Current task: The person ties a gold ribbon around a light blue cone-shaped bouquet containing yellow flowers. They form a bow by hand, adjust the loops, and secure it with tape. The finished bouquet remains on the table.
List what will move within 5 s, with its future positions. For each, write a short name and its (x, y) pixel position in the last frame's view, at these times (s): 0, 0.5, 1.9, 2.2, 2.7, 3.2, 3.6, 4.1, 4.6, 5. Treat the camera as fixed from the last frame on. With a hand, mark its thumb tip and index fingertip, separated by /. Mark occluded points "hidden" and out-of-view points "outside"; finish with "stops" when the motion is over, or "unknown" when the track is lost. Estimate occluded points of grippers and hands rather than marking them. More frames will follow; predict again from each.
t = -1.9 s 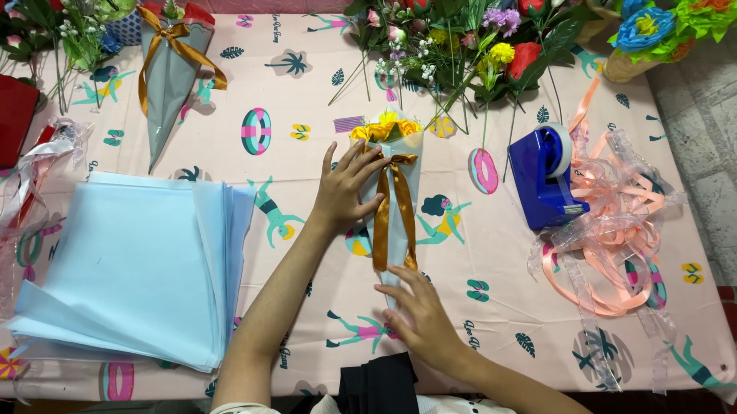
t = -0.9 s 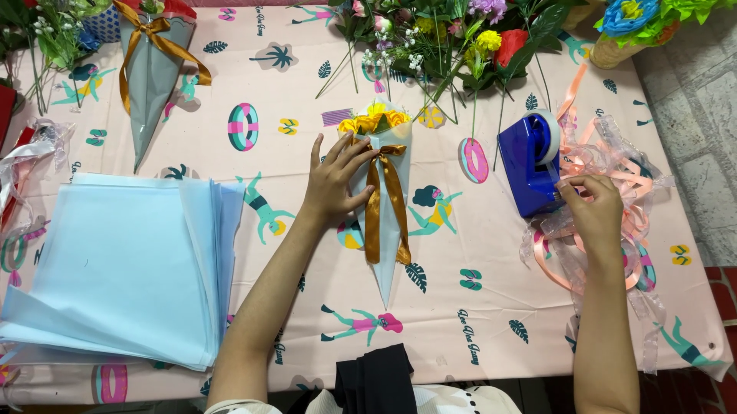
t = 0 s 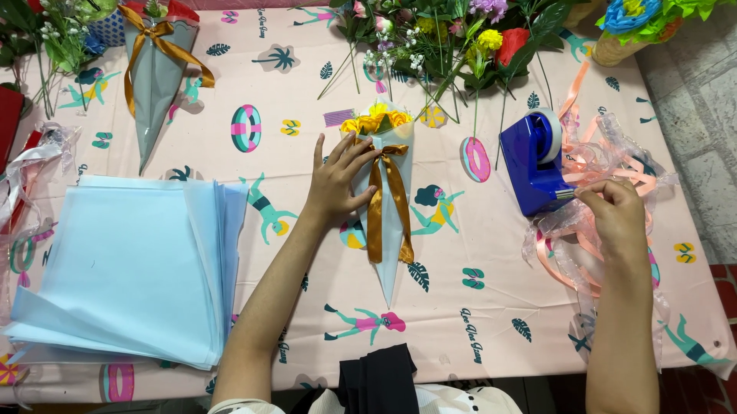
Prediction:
piece of clear tape: (575, 192) (567, 206) (361, 139) (362, 139) (364, 137) (373, 140) hidden hidden hidden hidden
right hand: (577, 191)/(580, 198) (566, 205)/(568, 207) (356, 158)/(359, 150) (357, 155)/(360, 147) (362, 148)/(362, 138) (378, 136)/(379, 140) (377, 150)/(378, 150) (382, 146)/(385, 147) stops

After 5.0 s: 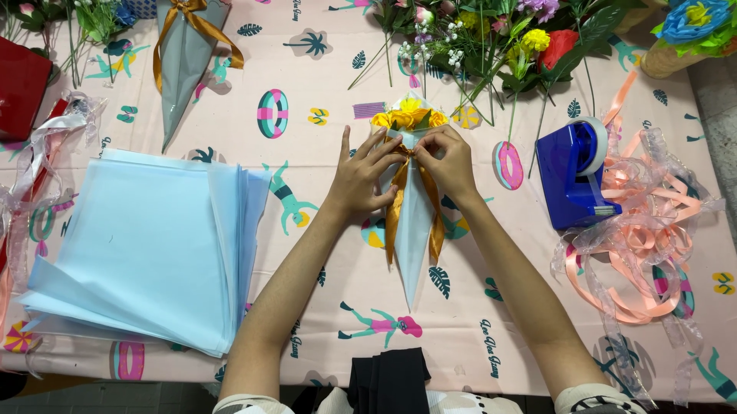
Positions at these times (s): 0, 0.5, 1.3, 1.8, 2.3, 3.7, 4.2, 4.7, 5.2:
left hand: (399, 189)/(409, 161) (399, 189)/(413, 157) (398, 189)/(416, 161) (397, 189)/(413, 163) (397, 190)/(413, 161) (396, 190)/(407, 158) (396, 190)/(407, 161) (396, 190)/(406, 161) (389, 170)/(389, 145)
right hand: (415, 148)/(416, 148) (414, 147)/(417, 147) (415, 146)/(418, 146) (415, 147)/(417, 145) (415, 151)/(409, 145) (420, 153)/(410, 163) (419, 155)/(414, 169) (418, 156)/(411, 166) (454, 136)/(441, 133)

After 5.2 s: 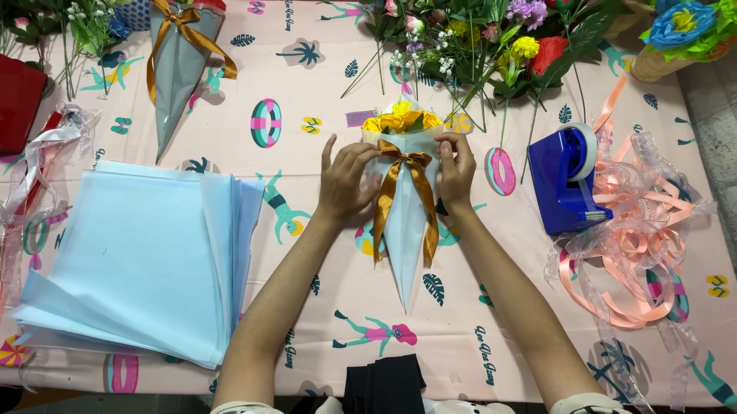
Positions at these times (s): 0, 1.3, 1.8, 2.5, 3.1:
left hand: (383, 176)/(382, 151) (375, 168)/(380, 161) (374, 191)/(371, 202) (397, 278)/(395, 275) (395, 183)/(387, 194)
right hand: (447, 141)/(434, 138) (440, 155)/(441, 154) (438, 200)/(431, 190) (424, 263)/(425, 258) (457, 164)/(463, 173)

